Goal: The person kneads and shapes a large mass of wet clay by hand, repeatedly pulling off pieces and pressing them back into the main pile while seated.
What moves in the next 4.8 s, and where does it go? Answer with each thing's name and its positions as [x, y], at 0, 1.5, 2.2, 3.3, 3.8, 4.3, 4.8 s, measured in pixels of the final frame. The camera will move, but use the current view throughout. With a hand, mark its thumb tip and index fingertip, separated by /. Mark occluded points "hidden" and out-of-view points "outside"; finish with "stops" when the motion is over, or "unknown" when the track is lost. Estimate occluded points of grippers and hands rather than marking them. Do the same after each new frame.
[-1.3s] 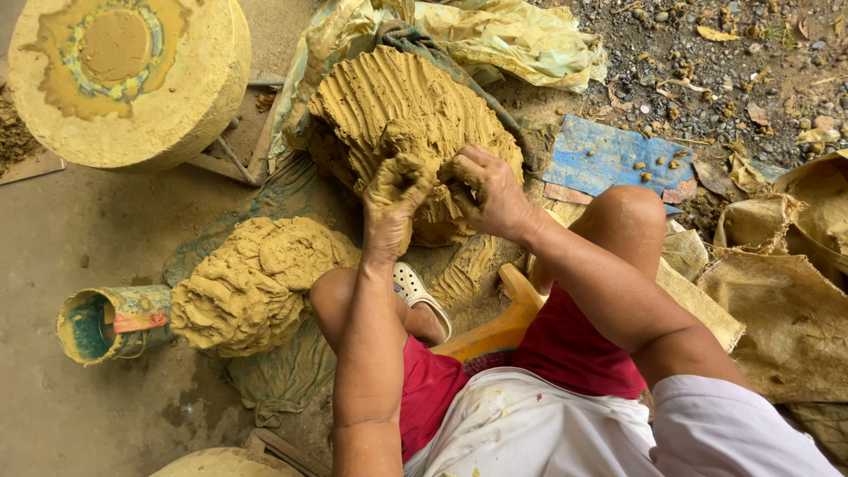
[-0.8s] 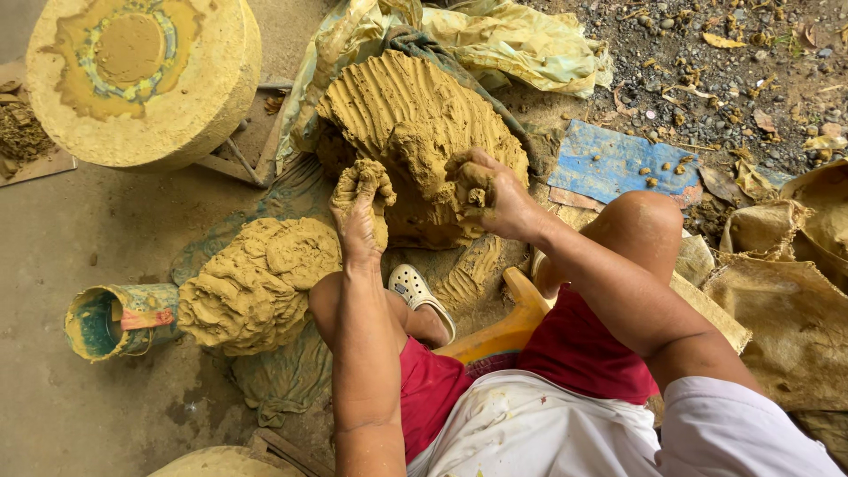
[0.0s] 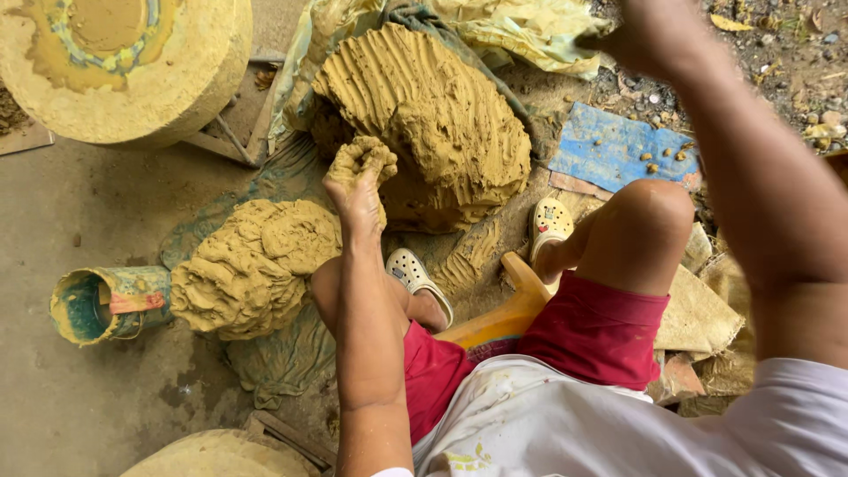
kneaded lump of wet ochre clay: [364, 160] [393, 175] [449, 148] [451, 151] [434, 173] [453, 158] [430, 176]
left hand: [369, 173]/[321, 181] [407, 175]/[384, 166] [396, 171]/[388, 141] [401, 180]/[381, 147] [423, 167]/[416, 164] [398, 178]/[401, 146] [412, 174]/[406, 167]
right hand: [538, 76]/[540, 33] [451, 165]/[463, 172] [469, 183]/[464, 151] [464, 172]/[481, 130] [458, 194]/[476, 117] [451, 200]/[482, 115] [439, 195]/[434, 165]

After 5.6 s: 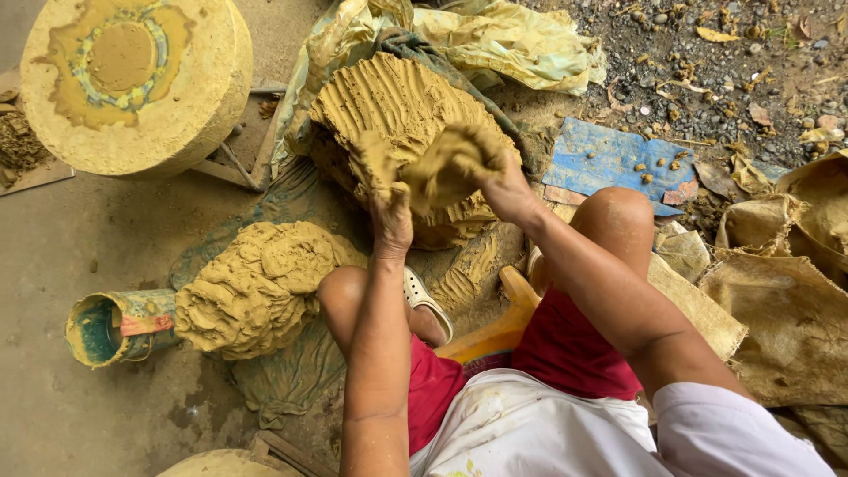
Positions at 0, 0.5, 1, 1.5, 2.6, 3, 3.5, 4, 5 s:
kneaded lump of wet ochre clay: [447, 167] [411, 176] [432, 160] [403, 199] [374, 201] [413, 169] [420, 189] [425, 160] [446, 176]
left hand: [411, 189]/[386, 140] [368, 163]/[387, 177] [391, 183]/[369, 142] [380, 170]/[380, 165] [335, 181]/[332, 174] [366, 177]/[359, 160] [400, 179]/[403, 177] [428, 187]/[369, 151] [452, 188]/[418, 154]
right hand: [459, 163]/[453, 137] [466, 148]/[475, 102] [427, 192]/[440, 127] [446, 187]/[441, 156] [481, 209]/[470, 212] [426, 210]/[445, 138] [425, 200]/[425, 168] [462, 171]/[457, 140] [456, 171]/[495, 147]

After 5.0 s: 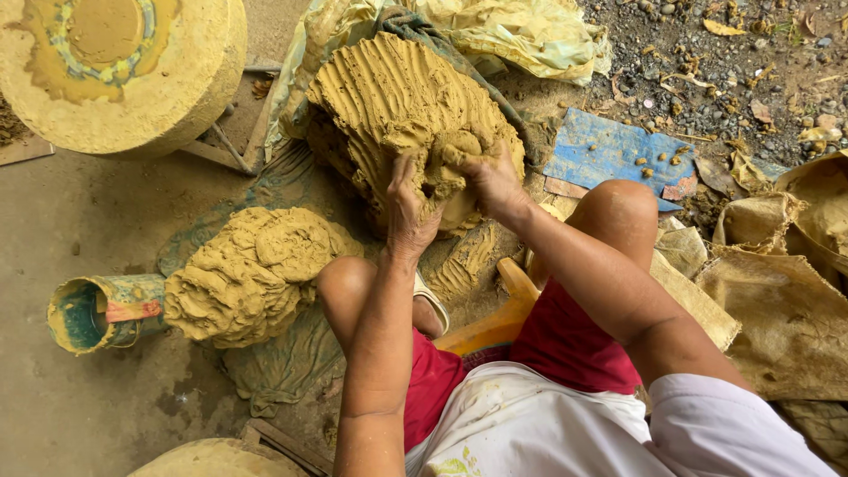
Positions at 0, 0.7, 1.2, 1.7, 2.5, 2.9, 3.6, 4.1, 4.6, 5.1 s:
kneaded lump of wet ochre clay: [448, 167] [444, 165] [440, 178] [439, 166] [407, 178] [411, 180] [410, 178] [397, 177] [400, 188] [438, 161]
left hand: [455, 180]/[420, 144] [407, 170]/[422, 164] [427, 167]/[422, 158] [403, 168]/[398, 152] [359, 164]/[363, 145] [379, 159]/[386, 166] [375, 163]/[379, 162] [350, 167]/[359, 157] [353, 169]/[371, 153] [390, 172]/[390, 147]
right hand: [458, 162]/[496, 139] [453, 152]/[464, 129] [466, 154]/[451, 146] [459, 165]/[454, 149] [437, 200]/[428, 175] [428, 206]/[425, 187] [427, 204]/[427, 173] [448, 225]/[439, 211] [565, 142]/[558, 124] [432, 185]/[459, 120]

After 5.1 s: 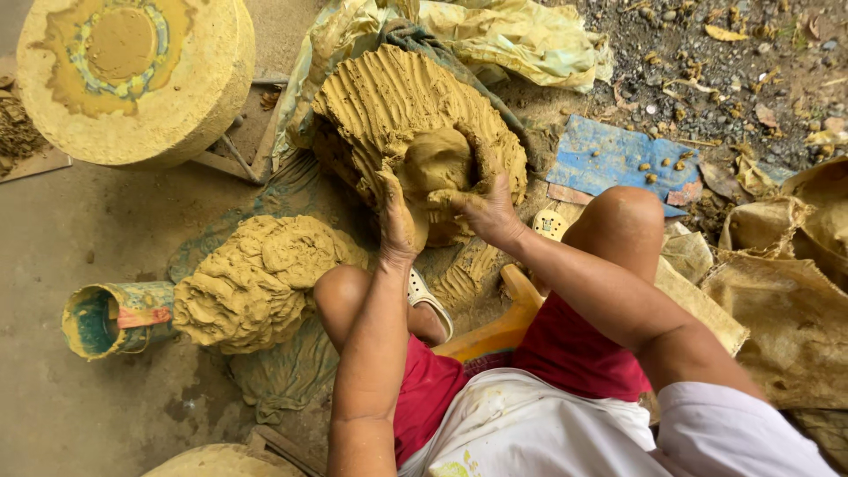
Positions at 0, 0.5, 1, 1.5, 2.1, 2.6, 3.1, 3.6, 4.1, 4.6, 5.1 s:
kneaded lump of wet ochre clay: [436, 167] [442, 185] [430, 187] [438, 176] outside [215, 277] hidden hidden hidden hidden hidden
left hand: [390, 178]/[390, 154] [417, 174]/[418, 156] [394, 170]/[408, 178] [380, 165]/[430, 141] [91, 383]/[110, 355] [242, 273]/[185, 279] [304, 171]/[270, 149] [407, 173]/[382, 153] [398, 175]/[375, 160] [421, 169]/[432, 136] [408, 136]/[394, 112]
right hand: [430, 191]/[456, 127] [453, 174]/[449, 162] [457, 174]/[446, 149] [476, 160]/[482, 115] [502, 121]/[514, 83] [486, 131]/[486, 102] [484, 132]/[489, 95] [445, 186]/[473, 134] [436, 152]/[448, 130] [445, 168]/[445, 137] [463, 188]/[474, 164]

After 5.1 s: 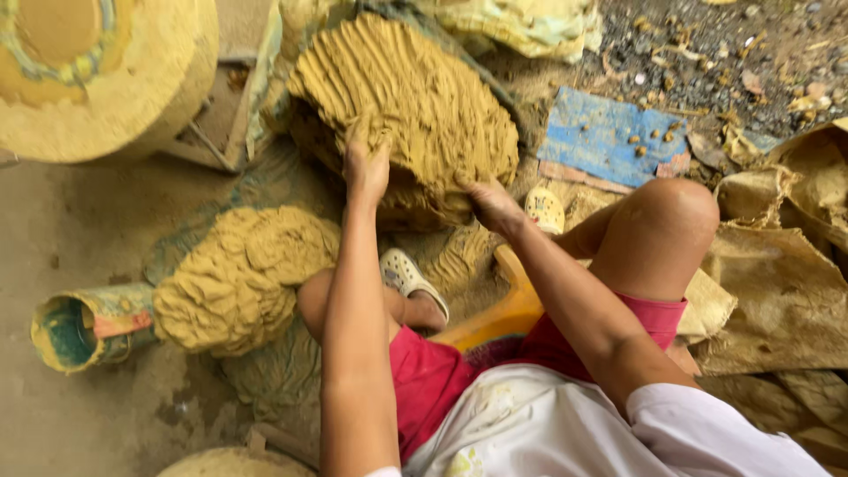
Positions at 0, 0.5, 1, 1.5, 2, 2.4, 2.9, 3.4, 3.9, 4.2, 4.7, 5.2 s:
kneaded lump of wet ochre clay: [417, 170] [414, 155] [392, 181] [427, 176] [402, 172] [430, 167] [404, 174] [425, 176] [402, 187] [395, 185] [380, 187] [370, 187]
left hand: [388, 137]/[370, 108] [402, 157]/[389, 144] [340, 173]/[342, 161] [421, 195]/[376, 145] [359, 165]/[361, 153] [418, 186]/[386, 145] [354, 173]/[350, 155] [422, 189]/[402, 151] [363, 163]/[367, 168] [366, 165]/[366, 164] [358, 166]/[351, 163] [343, 166]/[345, 170]
right hand: [451, 193]/[461, 163] [434, 164]/[442, 128] [435, 204]/[442, 94] [431, 174]/[428, 148] [426, 191]/[428, 113] [441, 171]/[444, 154] [420, 217]/[433, 106] [433, 184]/[432, 153] [440, 182]/[434, 143] [431, 194]/[441, 156] [419, 226]/[405, 178] [410, 225]/[394, 179]

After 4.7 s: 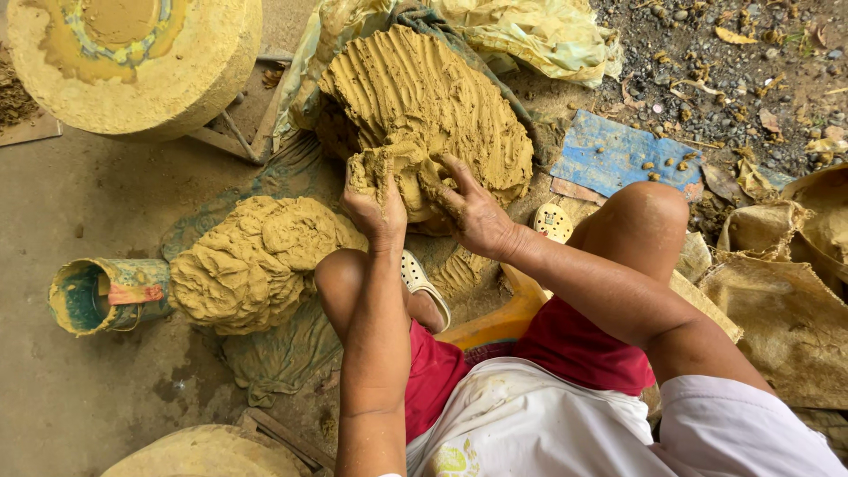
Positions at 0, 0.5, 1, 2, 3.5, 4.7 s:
kneaded lump of wet ochre clay: [403, 180] [393, 180] [398, 186] [412, 159] [449, 185] [452, 177]
left hand: [385, 159]/[378, 156] [371, 160]/[372, 163] [384, 161]/[382, 162] [357, 173]/[364, 152] [408, 187]/[418, 151] [432, 181]/[400, 141]
right hand: [435, 220]/[427, 173] [427, 219]/[417, 173] [432, 216]/[431, 200] [441, 172]/[448, 117] [455, 172]/[463, 152] [462, 178]/[469, 151]

